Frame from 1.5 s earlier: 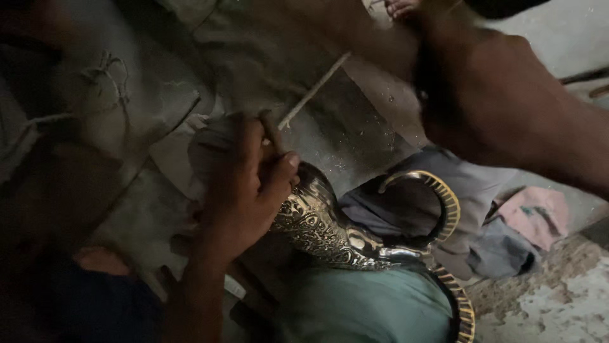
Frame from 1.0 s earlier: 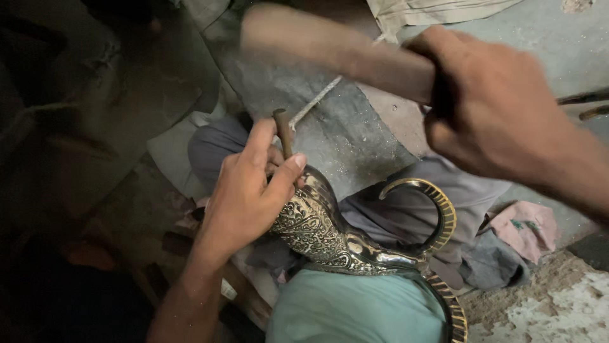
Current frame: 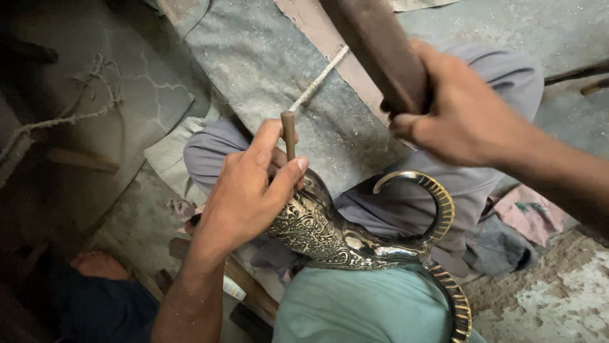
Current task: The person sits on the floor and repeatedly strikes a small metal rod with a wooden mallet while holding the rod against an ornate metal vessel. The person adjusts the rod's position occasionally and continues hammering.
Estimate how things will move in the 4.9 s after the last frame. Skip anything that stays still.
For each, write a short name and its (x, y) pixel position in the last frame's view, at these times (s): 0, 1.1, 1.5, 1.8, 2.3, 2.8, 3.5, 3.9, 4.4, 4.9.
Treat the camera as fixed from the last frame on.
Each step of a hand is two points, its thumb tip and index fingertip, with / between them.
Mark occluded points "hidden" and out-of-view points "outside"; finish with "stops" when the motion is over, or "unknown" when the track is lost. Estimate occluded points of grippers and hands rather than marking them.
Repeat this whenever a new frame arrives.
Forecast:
wooden mallet stick: (379, 50) (365, 96) (382, 88) (397, 103) (422, 67) (416, 78) (392, 115) (396, 120) (428, 134) (440, 149)
small metal rod: (289, 141) (290, 142) (287, 140) (302, 146) (309, 150) (307, 151) (311, 152) (312, 151) (324, 155) (300, 154)
left hand: (302, 159)/(290, 133) (302, 158)/(290, 127) (299, 156)/(286, 131) (310, 162)/(299, 138) (316, 172)/(301, 147) (314, 170)/(309, 141) (315, 171)/(306, 149) (317, 172)/(313, 148) (323, 181)/(319, 154) (312, 172)/(309, 145)
right hand: (406, 121)/(397, 70) (413, 122)/(404, 89) (420, 125)/(409, 90) (438, 136)/(422, 93) (419, 143)/(417, 84) (435, 147)/(426, 107) (433, 147)/(427, 103) (438, 158)/(427, 108) (447, 180)/(453, 137) (456, 184)/(460, 136)

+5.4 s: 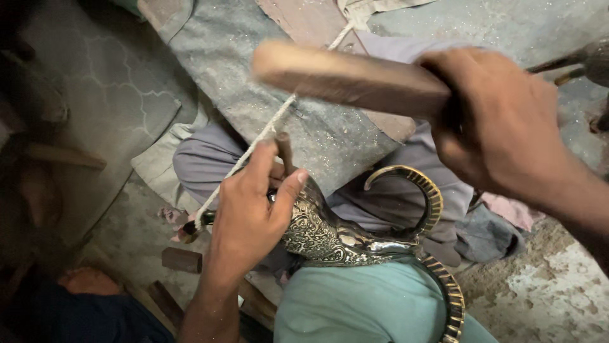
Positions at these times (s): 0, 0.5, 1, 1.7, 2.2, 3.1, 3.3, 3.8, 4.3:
wooden mallet stick: (390, 88) (380, 75) (363, 95) (374, 85) (360, 62) (367, 86) (370, 76) (397, 108) (405, 91)
small metal rod: (286, 159) (287, 153) (285, 153) (279, 150) (266, 147) (265, 150) (294, 163) (303, 156) (296, 160)
left hand: (303, 169)/(283, 151) (300, 166)/(280, 155) (297, 166)/(279, 137) (292, 163)/(277, 144) (275, 159)/(266, 136) (281, 161)/(269, 146) (307, 174)/(291, 148) (309, 172)/(295, 155) (307, 174)/(292, 155)
right hand: (436, 121)/(428, 69) (402, 112)/(391, 70) (393, 101)/(374, 64) (409, 95)/(389, 62) (397, 98)/(389, 52) (409, 93)/(388, 56) (427, 104)/(409, 51) (429, 124)/(413, 80) (424, 119)/(408, 81)

